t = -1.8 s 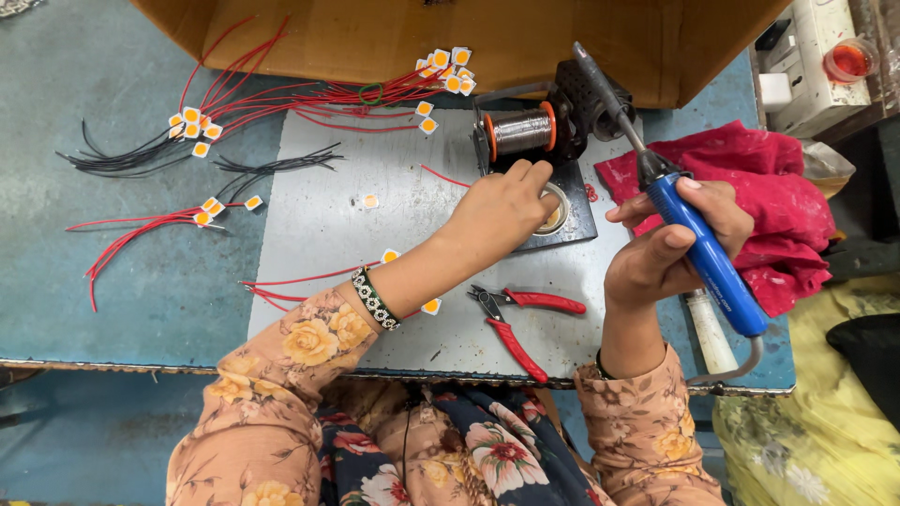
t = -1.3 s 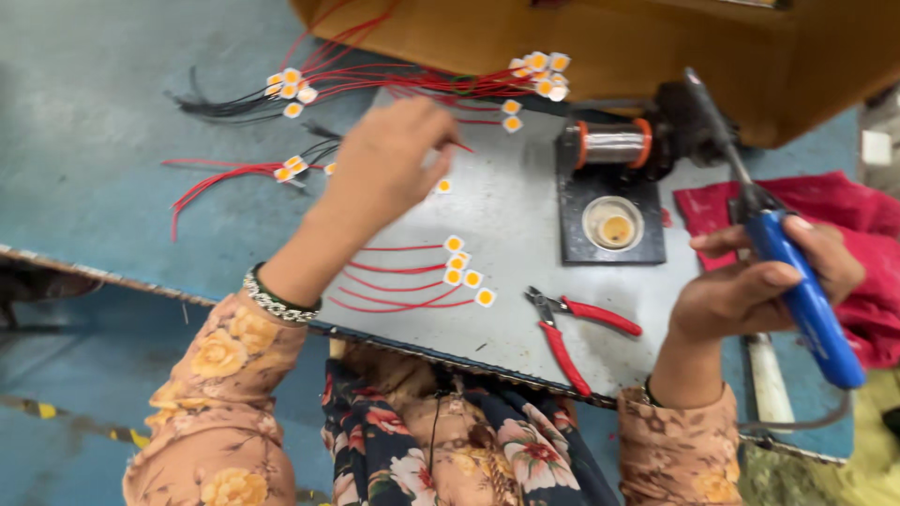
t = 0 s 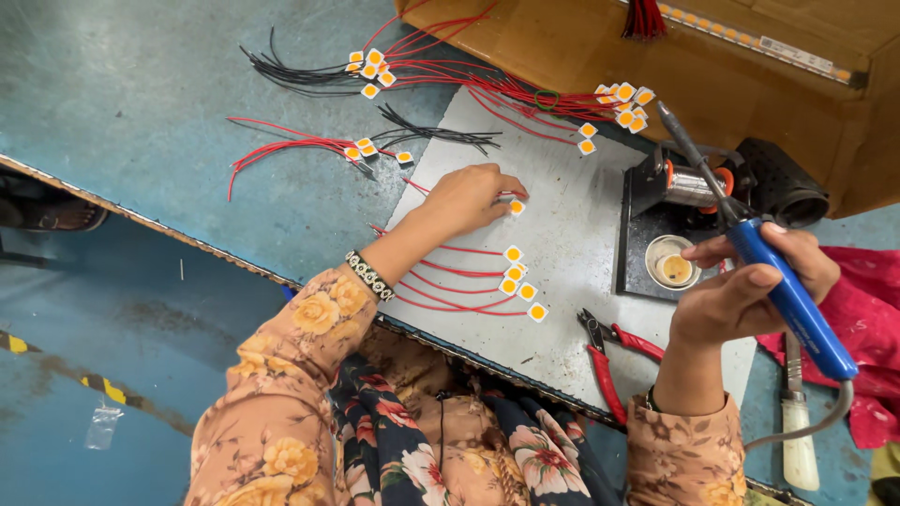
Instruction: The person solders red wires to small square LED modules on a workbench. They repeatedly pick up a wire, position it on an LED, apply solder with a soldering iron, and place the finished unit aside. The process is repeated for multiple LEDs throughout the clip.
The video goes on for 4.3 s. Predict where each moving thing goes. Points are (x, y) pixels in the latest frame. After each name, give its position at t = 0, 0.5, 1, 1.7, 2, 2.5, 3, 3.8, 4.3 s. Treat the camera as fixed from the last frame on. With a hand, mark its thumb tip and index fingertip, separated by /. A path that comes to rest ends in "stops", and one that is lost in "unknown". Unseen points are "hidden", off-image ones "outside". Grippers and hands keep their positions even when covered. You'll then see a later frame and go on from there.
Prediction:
blue soldering iron: (759, 253) (756, 244) (748, 248) (736, 250) (730, 249) (687, 248) (640, 252) (610, 255) (605, 258)
single red wire: (461, 205) (444, 208) (458, 204) (455, 220) (459, 225) (446, 234) (440, 247) stops
square yellow LED module: (516, 207) (514, 214) (510, 231) stops
left hand: (507, 210)/(519, 195) (505, 214)/(492, 195) (508, 209)/(503, 202) (502, 225)/(501, 216) (507, 233)/(506, 224) (496, 246)/(495, 238) (490, 250)/(490, 244) stops
right hand: (770, 272)/(784, 234) (766, 265)/(773, 228) (759, 269)/(769, 233) (763, 265)/(754, 234) (753, 265)/(741, 234) (696, 254)/(680, 230) (631, 255)/(629, 237) (593, 252)/(600, 228) (582, 254)/(590, 244)

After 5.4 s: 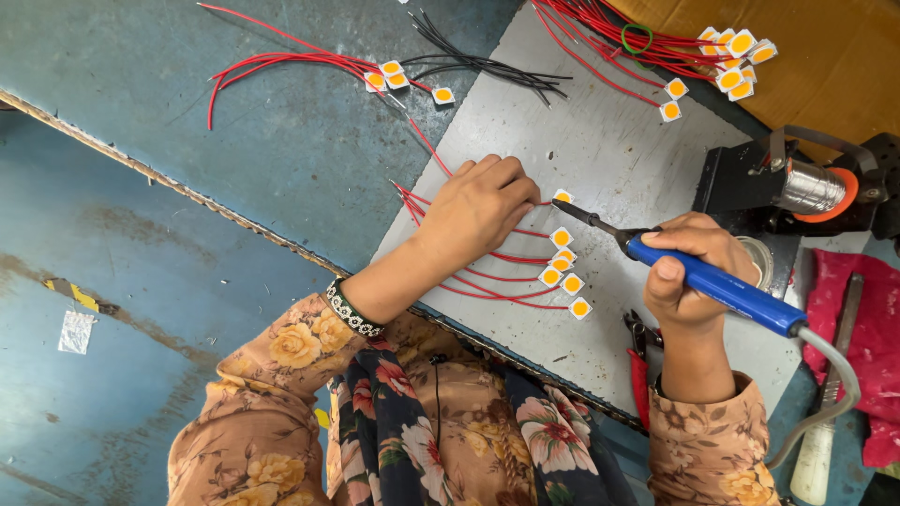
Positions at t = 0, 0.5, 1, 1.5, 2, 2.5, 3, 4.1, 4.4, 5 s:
blue soldering iron: (679, 266) (662, 273) (665, 271) (658, 268) (635, 273) (675, 275) (712, 283) outside stops
single red wire: (468, 191) (472, 190) (473, 191) (474, 189) (474, 190) (474, 188) (474, 187) (493, 166) (498, 160) (470, 194)
square yellow LED module: (562, 198) (562, 198) (562, 198) (562, 198) (562, 198) (562, 198) (563, 199) (590, 182) (597, 182) (570, 175)
bunch of red-wired LED modules: (509, 273) (509, 273) (509, 273) (509, 273) (509, 273) (509, 273) (509, 273) (509, 273) (509, 273) (518, 246)
left hand: (530, 208)/(534, 201) (523, 216)/(535, 202) (525, 216)/(537, 203) (525, 215)/(537, 201) (526, 215)/(538, 202) (525, 214)/(533, 202) (524, 213)/(536, 200) (553, 189)/(554, 182) (558, 188)/(566, 178) (471, 264)/(492, 193)
right hand: (657, 261)/(659, 236) (637, 267)/(650, 243) (649, 265)/(654, 240) (642, 261)/(649, 237) (610, 260)/(625, 243) (668, 271)/(676, 238) (704, 289)/(718, 242) outside (862, 297)/(886, 276) (548, 345)/(550, 317)

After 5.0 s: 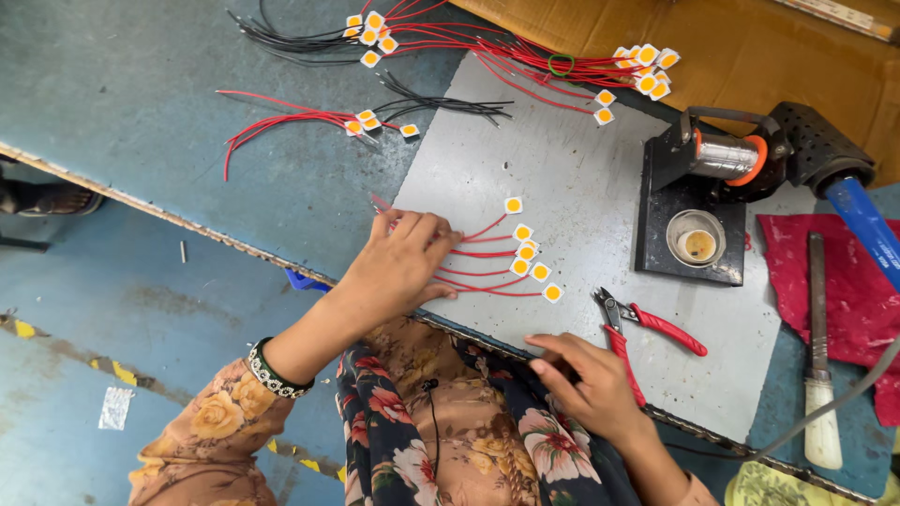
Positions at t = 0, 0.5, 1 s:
bunch of red-wired LED modules: (481, 270) (475, 254) (490, 243)
left hand: (451, 299)/(457, 233) (455, 252)/(453, 238) (468, 244)/(466, 231)
right hand: (535, 365)/(532, 337) (515, 347)/(509, 331) (517, 291)/(490, 270)

